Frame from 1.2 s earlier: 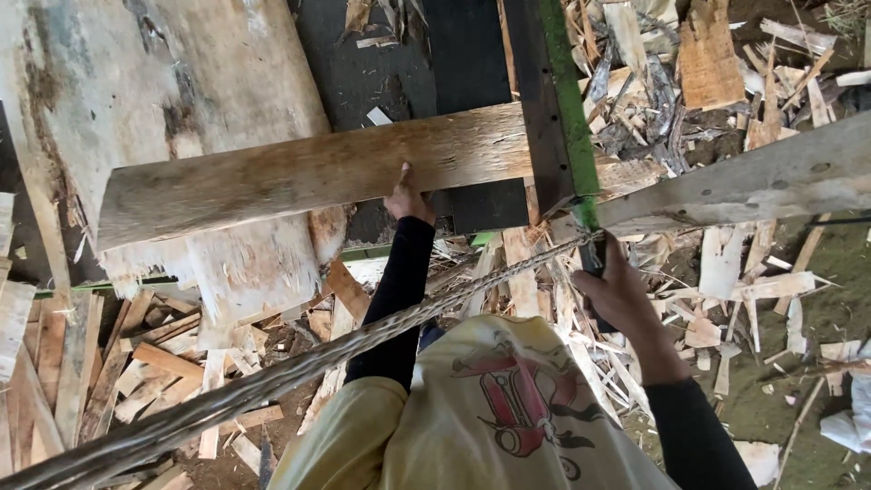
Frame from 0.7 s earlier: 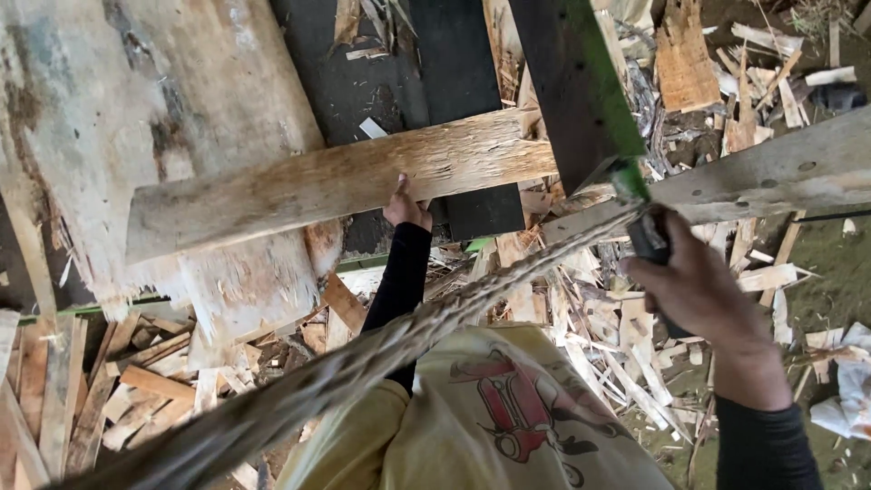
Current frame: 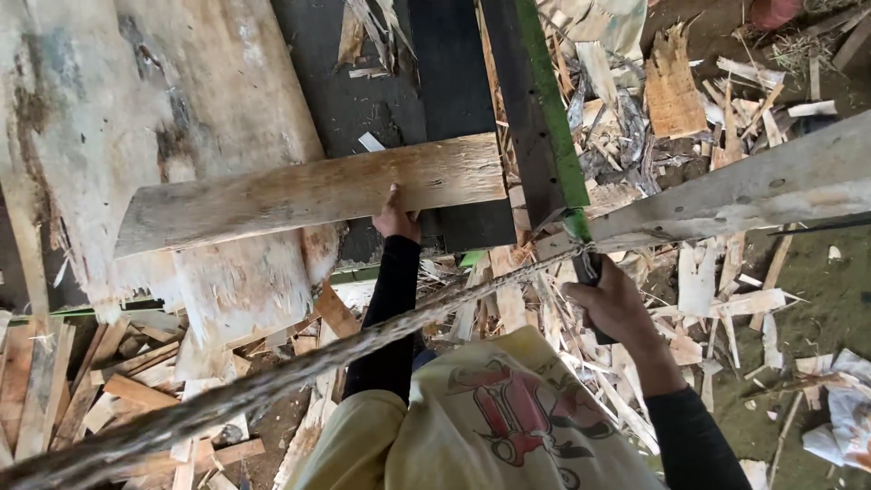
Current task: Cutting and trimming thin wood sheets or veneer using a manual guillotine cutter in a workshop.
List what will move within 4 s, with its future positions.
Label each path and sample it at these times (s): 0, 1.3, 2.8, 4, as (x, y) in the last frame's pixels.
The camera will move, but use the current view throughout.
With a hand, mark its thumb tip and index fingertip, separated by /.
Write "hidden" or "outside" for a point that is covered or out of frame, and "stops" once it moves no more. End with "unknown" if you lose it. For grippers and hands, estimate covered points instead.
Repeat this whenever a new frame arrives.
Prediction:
long wood veneer strip: (316, 193) (448, 151) (86, 244) hidden
green guillotine blade arm with handle: (538, 116) (506, 113) stops
wide ragged veneer sheet: (238, 116) (238, 116) (238, 116) (204, 107)
left hand: (393, 185)/(387, 185) (466, 255)/(455, 238) (241, 324)/(227, 311) (215, 325)/(226, 316)
right hand: (565, 286)/(578, 274) (513, 295)/(510, 284) (495, 278)/(486, 271) (415, 318)/(413, 305)

